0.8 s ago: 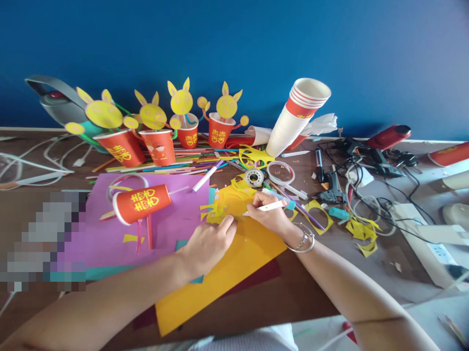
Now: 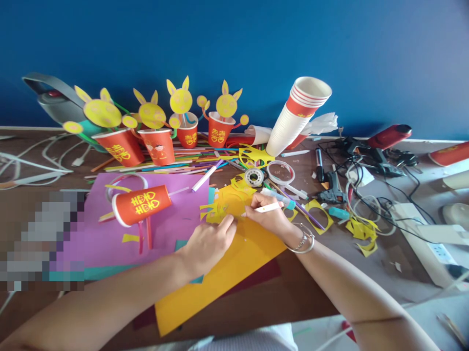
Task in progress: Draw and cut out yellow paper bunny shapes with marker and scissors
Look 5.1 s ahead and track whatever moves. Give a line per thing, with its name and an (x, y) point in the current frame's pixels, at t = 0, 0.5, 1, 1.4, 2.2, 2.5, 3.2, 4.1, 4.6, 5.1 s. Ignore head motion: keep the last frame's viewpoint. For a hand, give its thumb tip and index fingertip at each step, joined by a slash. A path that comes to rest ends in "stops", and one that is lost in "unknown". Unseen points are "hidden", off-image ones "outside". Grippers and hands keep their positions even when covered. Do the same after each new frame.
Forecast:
white marker with red tip: (265, 208) (267, 206) (267, 206) (267, 207) (267, 205) (267, 206) (266, 206) (268, 204) (271, 257) (242, 184)
left hand: (217, 232)/(229, 227) (216, 232)/(229, 226) (216, 233)/(229, 227) (217, 233)/(229, 227) (215, 234)/(229, 228) (215, 234)/(229, 227) (216, 233)/(229, 228) (226, 209)/(232, 199) (240, 231)/(243, 197) (209, 179)/(204, 162)
right hand: (247, 207)/(258, 211) (250, 206)/(260, 210) (250, 206)/(259, 210) (250, 207)/(260, 211) (250, 206)/(259, 210) (249, 206)/(259, 210) (248, 206)/(258, 210) (252, 200)/(253, 203) (240, 236)/(247, 239) (233, 186)/(229, 179)

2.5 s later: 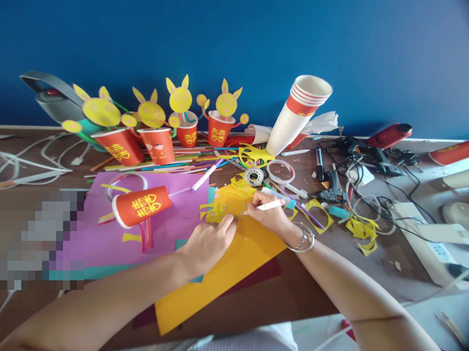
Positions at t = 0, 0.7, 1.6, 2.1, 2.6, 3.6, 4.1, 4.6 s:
white marker with red tip: (267, 206) (267, 206) (268, 203) (271, 255) (242, 182) (179, 175) stops
small yellow paper piece: (235, 207) (235, 207) (235, 207) (235, 207) (235, 207) (232, 206) (240, 192) (245, 193)
left hand: (215, 234)/(229, 227) (216, 232)/(229, 227) (226, 208)/(232, 198) (240, 230)/(243, 196) (209, 178)/(204, 161) (233, 208)/(239, 194) (236, 207)/(242, 201) (240, 215)/(240, 216)
right hand: (249, 205)/(259, 209) (248, 205)/(258, 209) (252, 200)/(253, 203) (240, 235)/(247, 238) (233, 185)/(229, 178) (264, 177)/(254, 169) (258, 173)/(252, 157) (250, 177)/(251, 162)

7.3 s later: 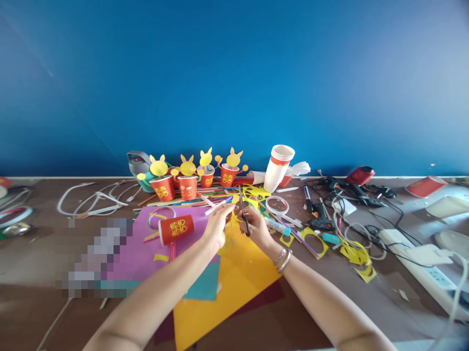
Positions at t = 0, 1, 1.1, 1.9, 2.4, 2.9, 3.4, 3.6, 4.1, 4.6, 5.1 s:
black-handled scissors: (243, 212) (262, 205) (261, 205) (242, 213) stops
left hand: (236, 205)/(235, 208) (246, 211)/(243, 214) (244, 209)/(241, 212) (232, 205)/(229, 208) (232, 204)/(227, 207) (230, 204)/(226, 207) (235, 202)/(231, 207) (238, 206)/(234, 211) stops
right hand: (236, 221)/(240, 217) (250, 208)/(257, 203) (247, 209)/(254, 204) (236, 221)/(236, 219) (236, 223)/(238, 222) (238, 222)/(241, 221) (233, 223)/(234, 222) (234, 222)/(235, 223) (234, 222)/(236, 222) stops

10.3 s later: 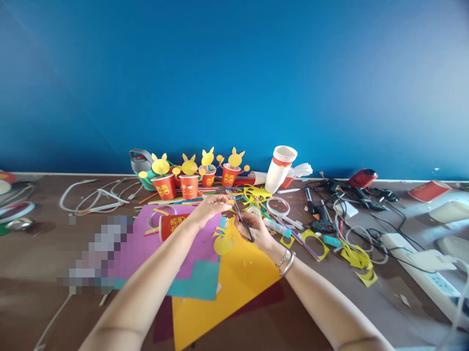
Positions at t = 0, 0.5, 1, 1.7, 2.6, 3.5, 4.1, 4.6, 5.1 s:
black-handled scissors: (241, 216) (240, 217) (240, 217) (240, 217) (255, 204) (244, 214) stops
small yellow paper piece: (231, 201) (230, 202) (230, 202) (229, 200) (243, 208) (239, 203) stops
left hand: (233, 206)/(229, 208) (231, 205)/(227, 207) (233, 206)/(229, 208) (230, 204)/(227, 206) (242, 212)/(239, 213) (239, 206)/(235, 207) stops
right hand: (235, 224)/(236, 225) (234, 225)/(236, 226) (235, 224)/(236, 226) (234, 224)/(237, 226) (246, 209)/(248, 214) (236, 221)/(237, 220) (237, 220)/(239, 221) stops

